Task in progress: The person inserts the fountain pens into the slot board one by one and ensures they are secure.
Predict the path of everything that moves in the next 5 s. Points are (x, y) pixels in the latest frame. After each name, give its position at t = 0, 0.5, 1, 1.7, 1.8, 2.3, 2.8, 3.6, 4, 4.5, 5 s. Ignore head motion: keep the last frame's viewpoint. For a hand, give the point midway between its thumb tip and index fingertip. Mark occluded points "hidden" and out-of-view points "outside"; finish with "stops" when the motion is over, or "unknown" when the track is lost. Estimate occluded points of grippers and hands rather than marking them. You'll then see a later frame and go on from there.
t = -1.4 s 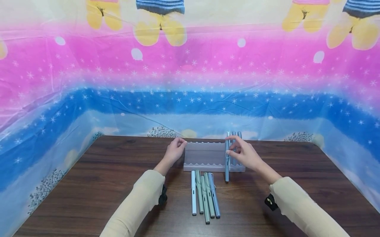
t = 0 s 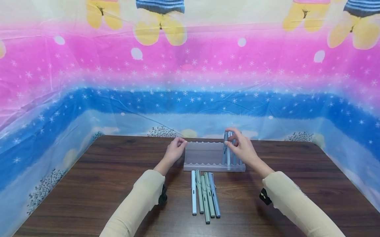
right hand: (220, 135) (219, 135) (217, 136) (218, 135) (217, 135) (217, 135) (218, 135) (216, 151) (213, 163) (208, 172) (206, 173)

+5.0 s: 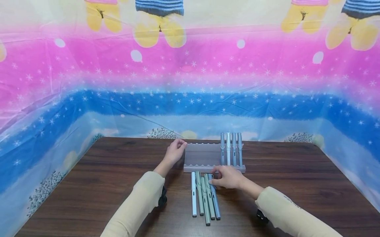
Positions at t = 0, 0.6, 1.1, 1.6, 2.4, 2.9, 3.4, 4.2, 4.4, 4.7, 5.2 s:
blue fountain pen: (214, 196) (225, 197) (226, 197) (228, 196) (227, 179) (226, 164) (224, 154) (220, 146) (218, 147) (217, 148) (217, 150)
right hand: (206, 174) (211, 176) (210, 178) (211, 177) (214, 158) (215, 145) (215, 136) (212, 129) (211, 130) (210, 134) (209, 136)

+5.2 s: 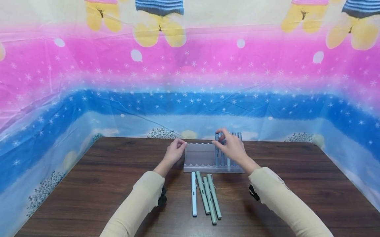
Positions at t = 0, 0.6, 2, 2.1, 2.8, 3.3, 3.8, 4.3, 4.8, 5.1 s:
green fountain pen: (214, 196) (214, 196) (214, 196) (214, 196) (214, 196) (214, 196) (214, 197) (223, 197) (227, 196) (227, 196)
right hand: (209, 136) (212, 137) (212, 137) (212, 139) (208, 166) (206, 173) (206, 174) (212, 175) (210, 177) (209, 178)

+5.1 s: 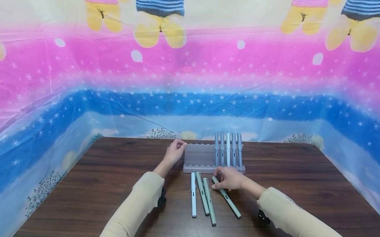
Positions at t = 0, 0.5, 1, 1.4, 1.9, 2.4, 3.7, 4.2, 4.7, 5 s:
green fountain pen: (227, 197) (227, 196) (225, 190) (223, 182) (219, 171) (217, 162) (213, 148) (212, 151) stops
right hand: (209, 178) (209, 178) (209, 170) (210, 161) (210, 151) (210, 143) (209, 133) (206, 137) stops

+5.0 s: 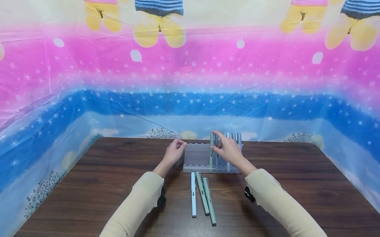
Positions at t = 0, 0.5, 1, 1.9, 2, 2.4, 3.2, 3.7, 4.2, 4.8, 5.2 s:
green fountain pen: (210, 201) (210, 201) (210, 201) (210, 201) (210, 201) (210, 201) (210, 201) (220, 201) (222, 202) (220, 194) (218, 181)
right hand: (206, 138) (205, 137) (205, 137) (209, 150) (209, 154) (207, 166) (201, 178) (205, 178) (206, 181) (205, 170) (207, 158)

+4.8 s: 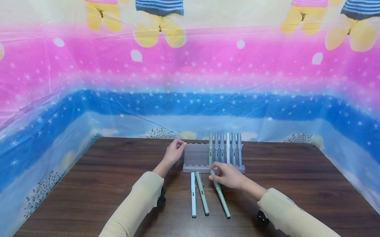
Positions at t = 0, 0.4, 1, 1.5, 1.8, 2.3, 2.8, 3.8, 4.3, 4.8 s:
green fountain pen: (220, 194) (218, 181) (214, 168) (212, 157) (211, 151) (208, 146) (206, 151) (205, 150) (205, 150) hidden
right hand: (205, 170) (207, 159) (206, 147) (205, 137) (205, 134) (204, 129) (201, 136) stops

